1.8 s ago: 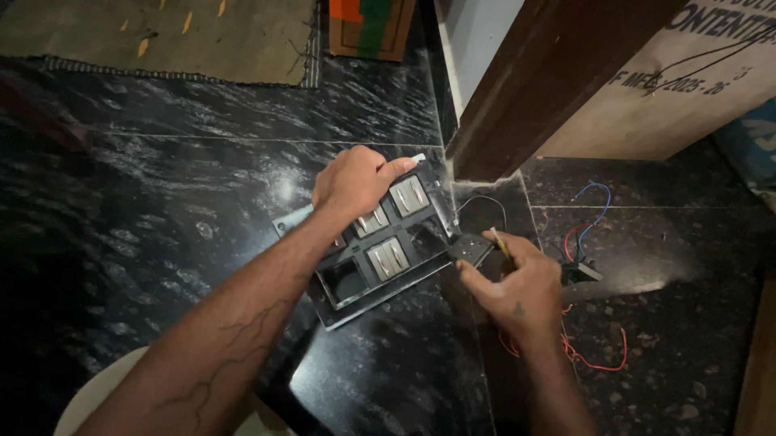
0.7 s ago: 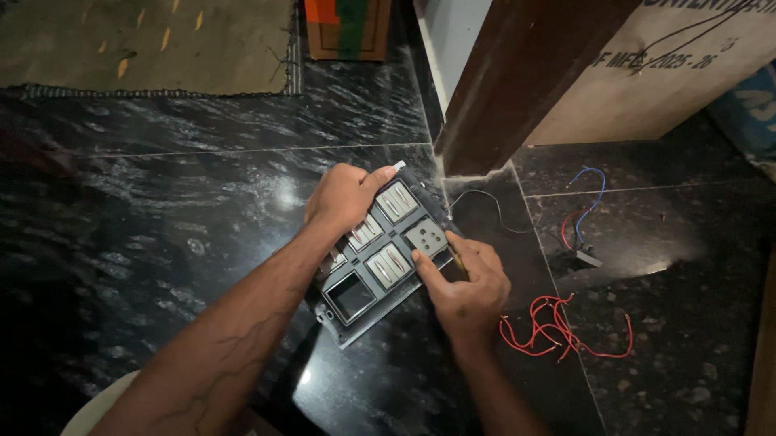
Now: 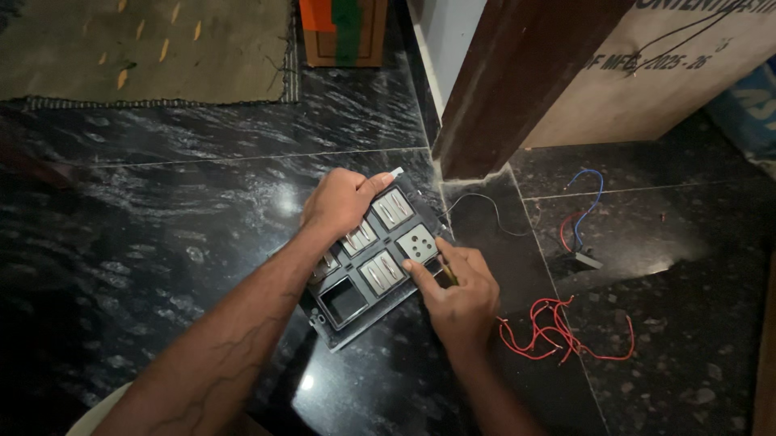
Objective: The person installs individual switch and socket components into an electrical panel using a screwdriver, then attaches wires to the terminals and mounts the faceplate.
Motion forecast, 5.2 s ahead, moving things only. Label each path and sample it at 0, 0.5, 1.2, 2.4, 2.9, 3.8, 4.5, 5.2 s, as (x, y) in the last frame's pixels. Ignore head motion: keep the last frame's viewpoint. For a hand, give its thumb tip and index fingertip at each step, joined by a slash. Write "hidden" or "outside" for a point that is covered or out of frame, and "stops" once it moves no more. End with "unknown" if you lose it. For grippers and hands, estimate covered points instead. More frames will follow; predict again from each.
dark switchboard panel: (370, 257) (367, 260) (368, 263) (362, 272) (391, 263) (408, 199) (412, 204) (411, 209)
grey socket module without wires: (417, 245) (414, 254) (418, 265) (414, 278) (441, 268) (459, 218) (460, 219) (462, 224)
narrow grey switch module: (375, 276) (367, 281) (371, 287) hidden hidden (339, 286) (365, 303) (436, 235)
yellow screwdriver: (450, 272) (468, 265) (463, 278) (455, 282) (482, 280) (462, 298) (357, 318) (447, 282)
left hand: (388, 176)/(372, 211) (391, 181)/(373, 209) (405, 193)/(382, 219) (410, 203)/(383, 229) (385, 180)/(354, 168) (380, 156)/(373, 171) (385, 161)/(377, 177) (391, 167)/(383, 182)
right hand: (407, 263)/(439, 243) (423, 266)/(423, 262) (423, 275)/(426, 272) (417, 283)/(417, 286) (448, 271)/(456, 276) (519, 249)/(480, 256) (354, 319)/(369, 297) (455, 238)/(430, 222)

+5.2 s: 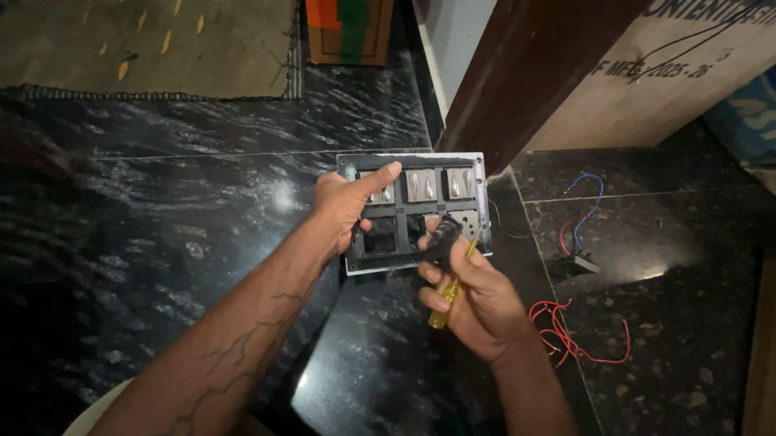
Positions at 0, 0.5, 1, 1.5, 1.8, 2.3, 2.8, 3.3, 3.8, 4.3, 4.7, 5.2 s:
dark switchboard panel: (415, 211) (428, 220) (435, 211) (439, 208) (438, 208) (440, 220) (439, 221) (421, 238) (406, 271) (406, 281) stops
grey socket module without wires: (466, 226) (475, 236) (487, 226) (492, 222) (491, 223) (492, 236) (489, 236) (467, 251) (448, 292) stops
narrow grey switch module: (443, 239) (432, 239) (436, 230) (439, 227) (438, 229) (441, 240) (437, 243) (420, 256) (404, 288) (404, 295) stops
socket module with blue and red wires: (583, 265) (583, 265) (583, 265) (583, 265) (583, 265) (583, 265) (583, 265) (583, 265) (565, 261) (481, 239) (447, 236) (432, 232)
yellow screwdriver: (452, 286) (454, 262) (437, 265) (436, 258) (438, 272) (463, 288) (460, 290) (522, 272) (570, 257) (519, 244) (496, 265) (465, 262)
left hand: (395, 167)/(386, 183) (413, 179)/(403, 193) (409, 172)/(405, 186) (408, 169)/(404, 182) (410, 172)/(406, 184) (413, 184)/(411, 195) (415, 184)/(411, 199) (396, 197)/(387, 209) (381, 215)/(374, 236) (410, 218)/(368, 189) (473, 241)/(464, 228) (425, 195)/(437, 238)
right hand: (461, 241)/(435, 225) (422, 249)/(447, 239) (427, 244)/(441, 241) (432, 244)/(445, 233) (431, 244)/(445, 247) (438, 250)/(451, 269) (461, 243)/(453, 269) (543, 244)/(509, 265) (557, 271)/(570, 256) (502, 232)/(488, 231) (461, 257)/(460, 217) (432, 253)/(434, 221)

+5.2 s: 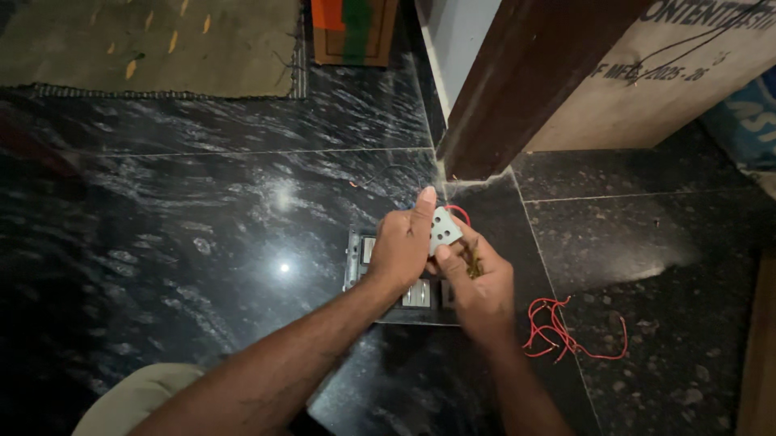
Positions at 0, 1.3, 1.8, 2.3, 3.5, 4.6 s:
socket module with blue and red wires: (444, 230) (430, 246) (411, 263) (474, 258) (427, 234) (424, 238)
yellow screwdriver: (472, 260) (468, 256) (427, 288) hidden (497, 234) (462, 262)
left hand: (433, 194)/(444, 236) (434, 193)/(410, 181) (414, 219)/(411, 200) (354, 179)/(335, 153) (414, 195)/(439, 220) (420, 197)/(439, 220)
right hand: (439, 251)/(441, 219) (448, 249)/(438, 226) (414, 303)/(404, 252) (483, 248)/(456, 247) (504, 254)/(498, 218) (443, 263)/(447, 246)

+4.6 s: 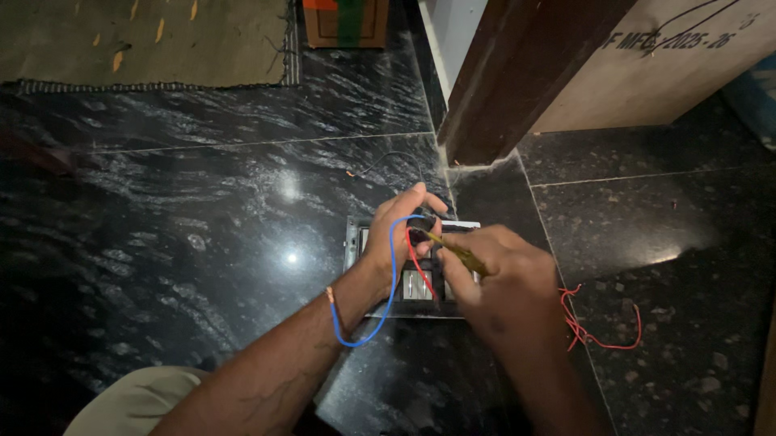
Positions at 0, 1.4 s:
yellow screwdriver: (462, 254) (497, 243)
right hand: (442, 256)/(446, 238) (477, 245)/(487, 232)

